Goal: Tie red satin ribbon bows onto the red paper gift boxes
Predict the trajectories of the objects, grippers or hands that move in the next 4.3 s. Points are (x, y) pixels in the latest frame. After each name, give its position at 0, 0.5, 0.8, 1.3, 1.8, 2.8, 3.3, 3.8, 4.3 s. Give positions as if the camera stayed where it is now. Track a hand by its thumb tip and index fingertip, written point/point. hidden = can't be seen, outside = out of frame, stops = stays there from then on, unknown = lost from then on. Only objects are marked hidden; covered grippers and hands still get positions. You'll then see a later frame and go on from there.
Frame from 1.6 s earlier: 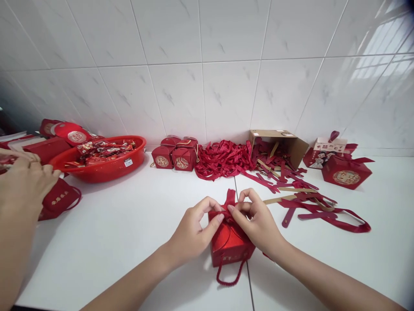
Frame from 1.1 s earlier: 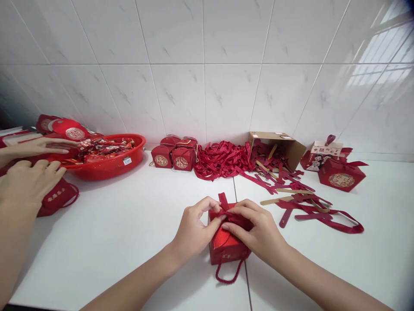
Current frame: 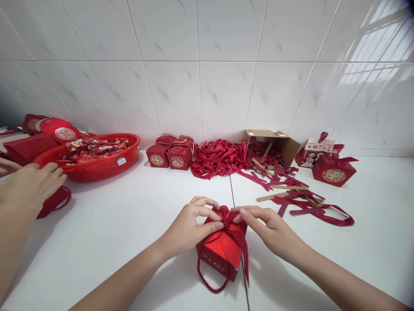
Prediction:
red satin ribbon bow: (228, 219) (227, 228) (224, 228) (220, 228) (225, 230) (225, 231) (226, 231) (227, 232) (231, 227)
left hand: (223, 223)/(226, 228) (221, 225)/(231, 229) (216, 227)/(226, 230) (205, 221)/(211, 223) (212, 228)/(218, 230) (215, 229)/(213, 230) (220, 225)/(211, 224) (222, 228)/(211, 232) (232, 221)/(226, 226)
right hand: (238, 212)/(233, 226) (241, 273)/(235, 223) (228, 222)/(222, 224) (235, 232)/(215, 241) (233, 242)/(213, 244) (228, 247)/(218, 244) (234, 242)/(216, 250) (234, 239)/(217, 249) (234, 217)/(236, 215)

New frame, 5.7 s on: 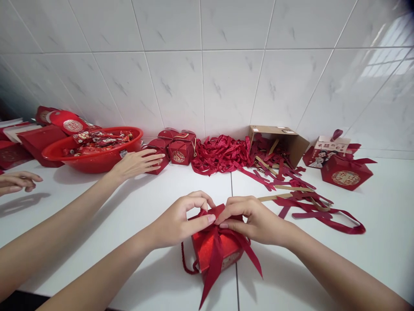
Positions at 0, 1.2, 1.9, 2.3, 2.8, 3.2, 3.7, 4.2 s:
left hand: (214, 216)/(205, 223) (220, 222)/(209, 230) (219, 222)/(213, 228) (219, 222)/(215, 227) (220, 223)/(214, 228) (221, 225)/(212, 233) stops
right hand: (222, 226)/(216, 229) (231, 208)/(234, 204) (243, 204)/(236, 200) (236, 212)/(229, 203) (232, 211)/(223, 209) (242, 206)/(229, 198) (242, 204)/(233, 200) (244, 201)/(235, 197)

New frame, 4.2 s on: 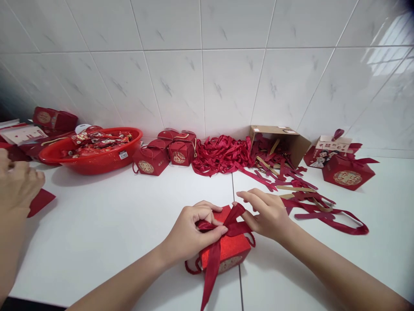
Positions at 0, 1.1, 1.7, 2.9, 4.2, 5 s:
red paper gift box with rope handles: (223, 245) (214, 243) (214, 232) (231, 219) (357, 174) (357, 174)
red satin ribbon bow: (226, 225) (211, 226) (210, 223) (223, 210) hidden (379, 171)
long red satin ribbon: hidden hidden hidden hidden (208, 173) (242, 171)
left hand: (224, 227)/(211, 236) (211, 209)/(205, 233) (210, 214)/(196, 230) (195, 184)/(200, 189) (208, 178)/(209, 178) (222, 187)/(221, 194)
right hand: (246, 203)/(237, 199) (215, 224)/(218, 225) (218, 228)/(220, 232) (232, 213)/(234, 214) (243, 174)/(240, 180) (271, 150)/(270, 148)

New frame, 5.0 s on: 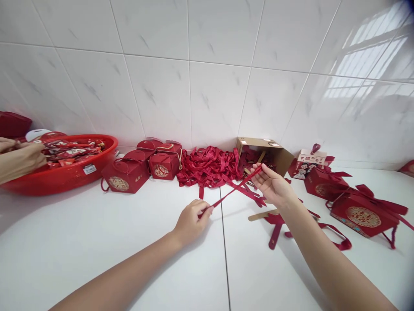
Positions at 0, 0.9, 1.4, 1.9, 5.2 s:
long red satin ribbon: (233, 189) (289, 181) (232, 208) (241, 177) (266, 245)
left hand: (211, 208)/(210, 216) (175, 180)/(176, 184) (231, 215)/(236, 229) (205, 189)/(195, 209) (164, 269)/(187, 240)
right hand: (262, 166)/(260, 164) (306, 151)/(307, 150) (235, 190)/(234, 194) (313, 151)/(316, 156) (270, 227)/(284, 242)

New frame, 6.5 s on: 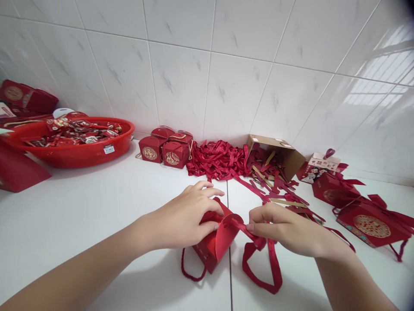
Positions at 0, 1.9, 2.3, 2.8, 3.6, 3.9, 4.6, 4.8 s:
red paper gift box with rope handles: (213, 238) (213, 232) (223, 242) (228, 249) (232, 247) (232, 247) (235, 254) (235, 255)
long red satin ribbon: (260, 246) hidden (249, 239) (239, 239) (221, 212) (220, 218) (258, 241) (257, 239)
left hand: (218, 223)/(225, 227) (212, 207)/(206, 208) (209, 203)/(215, 206) (215, 209)/(220, 209) (176, 214)/(166, 213) (209, 191)/(204, 203) (205, 225)/(207, 232) (198, 222)/(196, 235)

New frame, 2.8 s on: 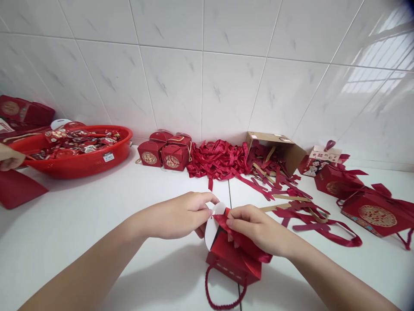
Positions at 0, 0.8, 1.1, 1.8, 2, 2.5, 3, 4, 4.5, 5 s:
red paper gift box with rope handles: (233, 249) (236, 247) (236, 247) (240, 254) (240, 254) (236, 253) stops
long red satin ribbon: (243, 239) (224, 213) (223, 218) (261, 240) (260, 237) (255, 243) (252, 245) (251, 237) (260, 237) (283, 246)
left hand: (216, 210)/(222, 209) (179, 217)/(169, 217) (210, 192)/(206, 205) (207, 227)/(210, 234) (200, 225)/(199, 237) (189, 230)/(187, 248) (188, 235)/(187, 251) (198, 258)/(203, 234) (170, 214)/(171, 206) (186, 165)/(192, 154)
right hand: (225, 220)/(233, 242) (268, 202)/(263, 201) (262, 240)/(269, 243) (276, 234)/(275, 226) (277, 232)/(281, 227) (271, 241)/(277, 245) (277, 253)/(256, 247) (275, 262)/(266, 240) (316, 232)/(311, 230) (339, 173)/(319, 170)

